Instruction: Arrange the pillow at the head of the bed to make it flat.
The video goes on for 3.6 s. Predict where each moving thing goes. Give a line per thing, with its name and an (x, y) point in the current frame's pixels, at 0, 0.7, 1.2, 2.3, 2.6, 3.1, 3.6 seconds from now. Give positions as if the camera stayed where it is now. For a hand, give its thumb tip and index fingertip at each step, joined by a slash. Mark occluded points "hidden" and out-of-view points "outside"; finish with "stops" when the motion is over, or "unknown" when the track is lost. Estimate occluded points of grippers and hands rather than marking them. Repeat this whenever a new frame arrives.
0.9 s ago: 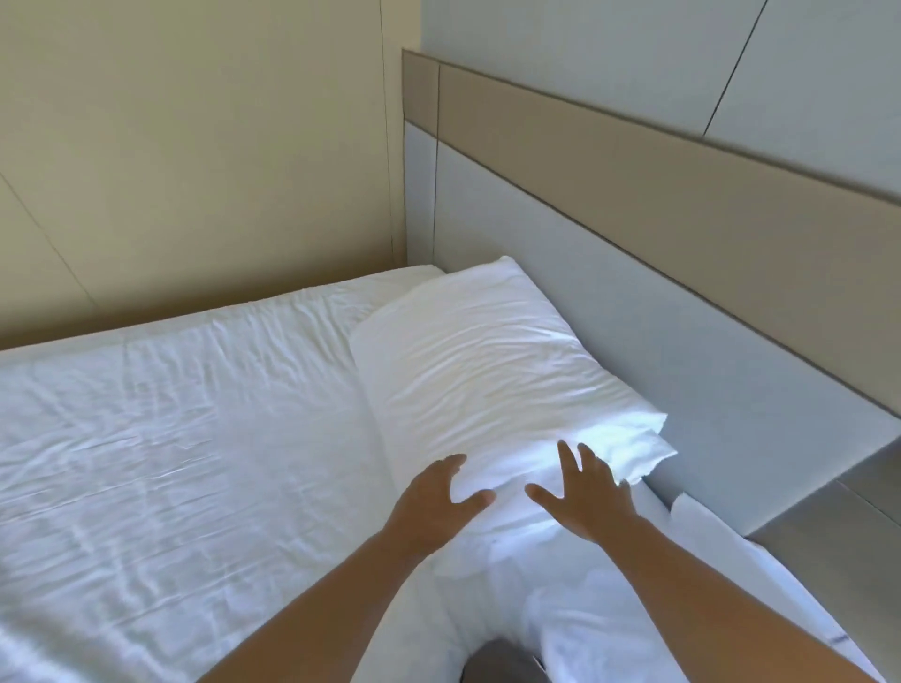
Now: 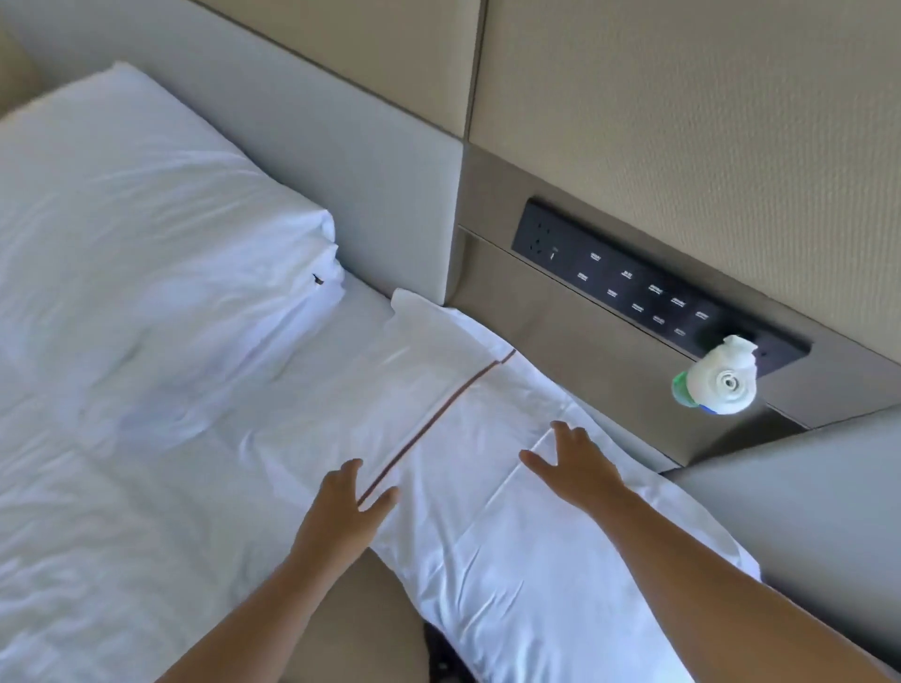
white pillow with brown stripe: (507, 500) (497, 500) (413, 569) outside outside (76, 172) (63, 186)
left hand: (395, 488)/(359, 459) (412, 490)/(411, 499) (217, 534)/(270, 516) outside outside outside outside
right hand: (521, 449)/(554, 424) (546, 430)/(582, 434) (555, 442)/(603, 475) outside/(118, 38) outside (138, 116)/(190, 108) (64, 178)/(139, 140)

